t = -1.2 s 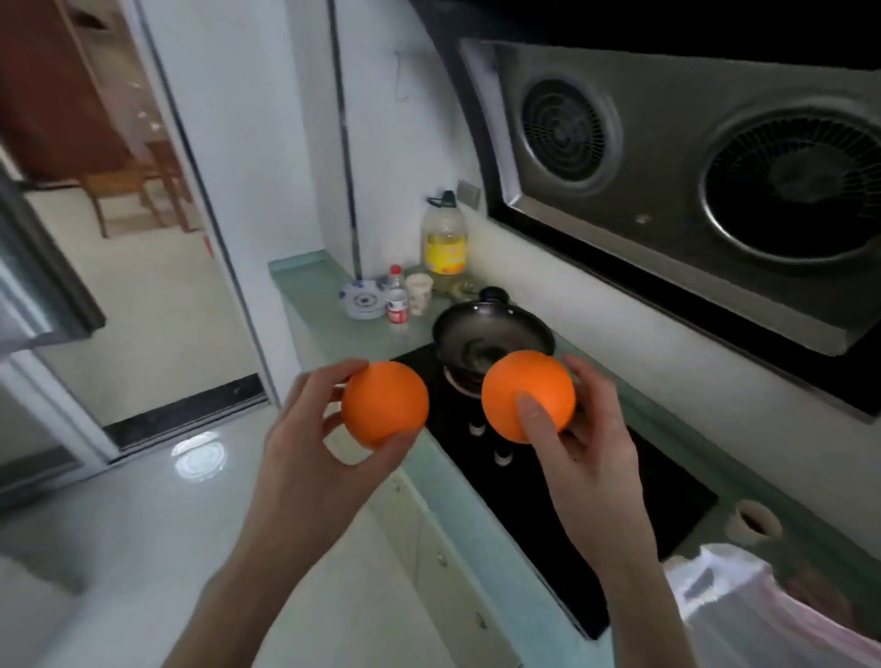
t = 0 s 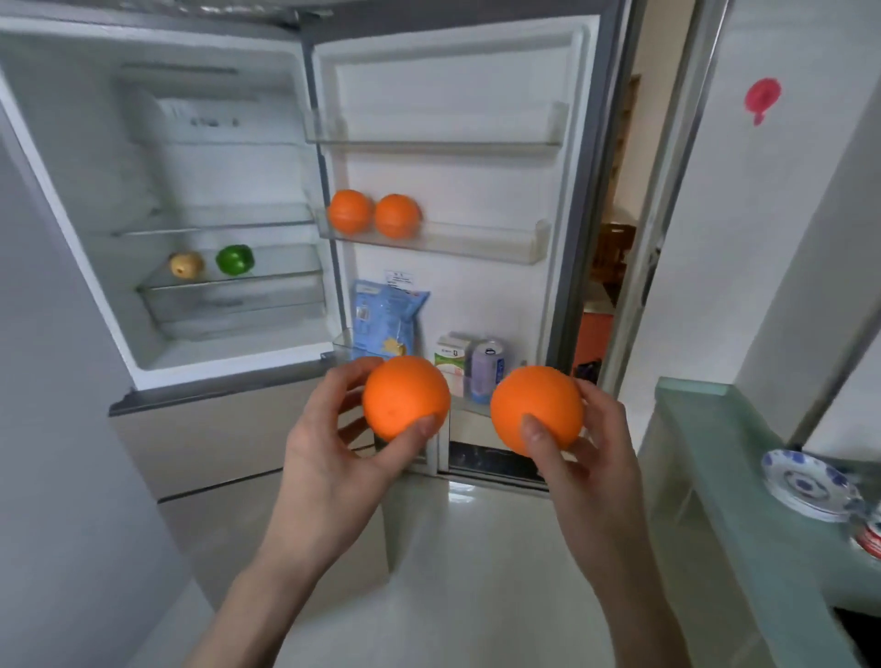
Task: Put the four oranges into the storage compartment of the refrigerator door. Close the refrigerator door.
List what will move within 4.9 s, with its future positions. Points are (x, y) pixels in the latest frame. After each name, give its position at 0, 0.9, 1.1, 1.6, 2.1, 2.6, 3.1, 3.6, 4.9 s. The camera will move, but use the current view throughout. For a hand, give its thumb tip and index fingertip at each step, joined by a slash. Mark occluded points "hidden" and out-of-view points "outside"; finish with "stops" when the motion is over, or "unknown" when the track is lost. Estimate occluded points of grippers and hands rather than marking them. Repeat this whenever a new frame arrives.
orange: (406, 398) (403, 211) (409, 194) (433, 199) (431, 215) stops
orange: (537, 409) (481, 231) (489, 202) (484, 203) (477, 222) stops
left hand: (434, 431)/(391, 369) (418, 234)/(390, 190) (424, 214)/(397, 175) (443, 211)/(433, 177) (435, 204)/(441, 200) (429, 204)/(430, 185) (408, 242)/(402, 213) (411, 315)/(400, 283) (523, 321)/(502, 290)
right hand: (526, 424)/(570, 380) (460, 232)/(495, 197) (455, 218)/(496, 169) (451, 212)/(477, 169) (442, 204)/(471, 177) (445, 201)/(474, 172) (442, 247)/(463, 216) (474, 311)/(502, 277) (595, 309)/(619, 271)

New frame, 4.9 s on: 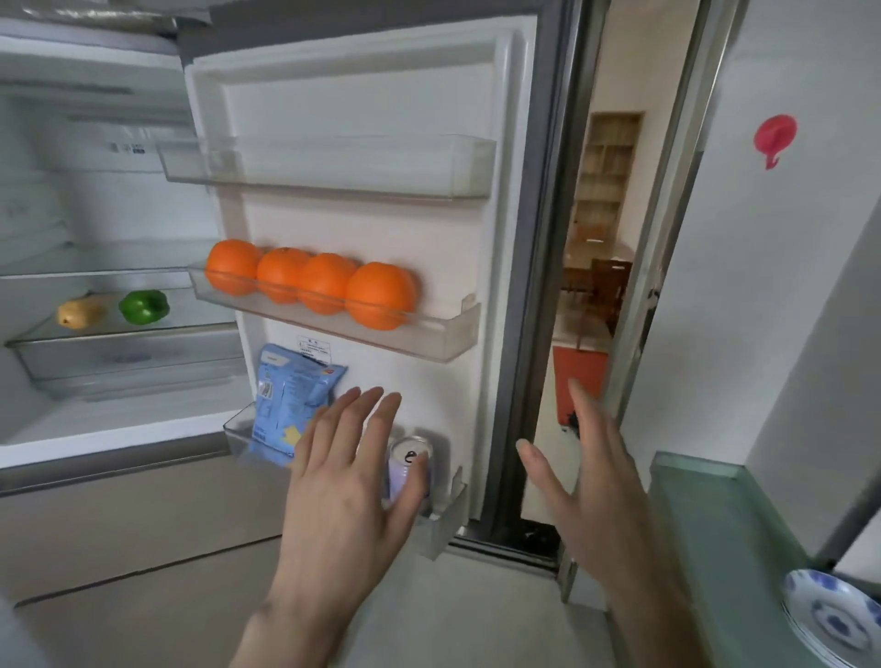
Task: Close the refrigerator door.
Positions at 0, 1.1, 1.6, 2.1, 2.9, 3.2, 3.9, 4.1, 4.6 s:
refrigerator door: (379, 262) (369, 288) (180, 345) (86, 280) (47, 254) (65, 236) (102, 248) (114, 245) (116, 243)
left hand: (415, 457)/(392, 403) (465, 465)/(430, 417) (234, 575)/(130, 523) outside outside outside outside outside outside
right hand: (525, 444)/(571, 377) (495, 467)/(494, 404) (292, 579)/(281, 474) outside outside outside outside outside/(5, 317) (8, 371)/(11, 312)

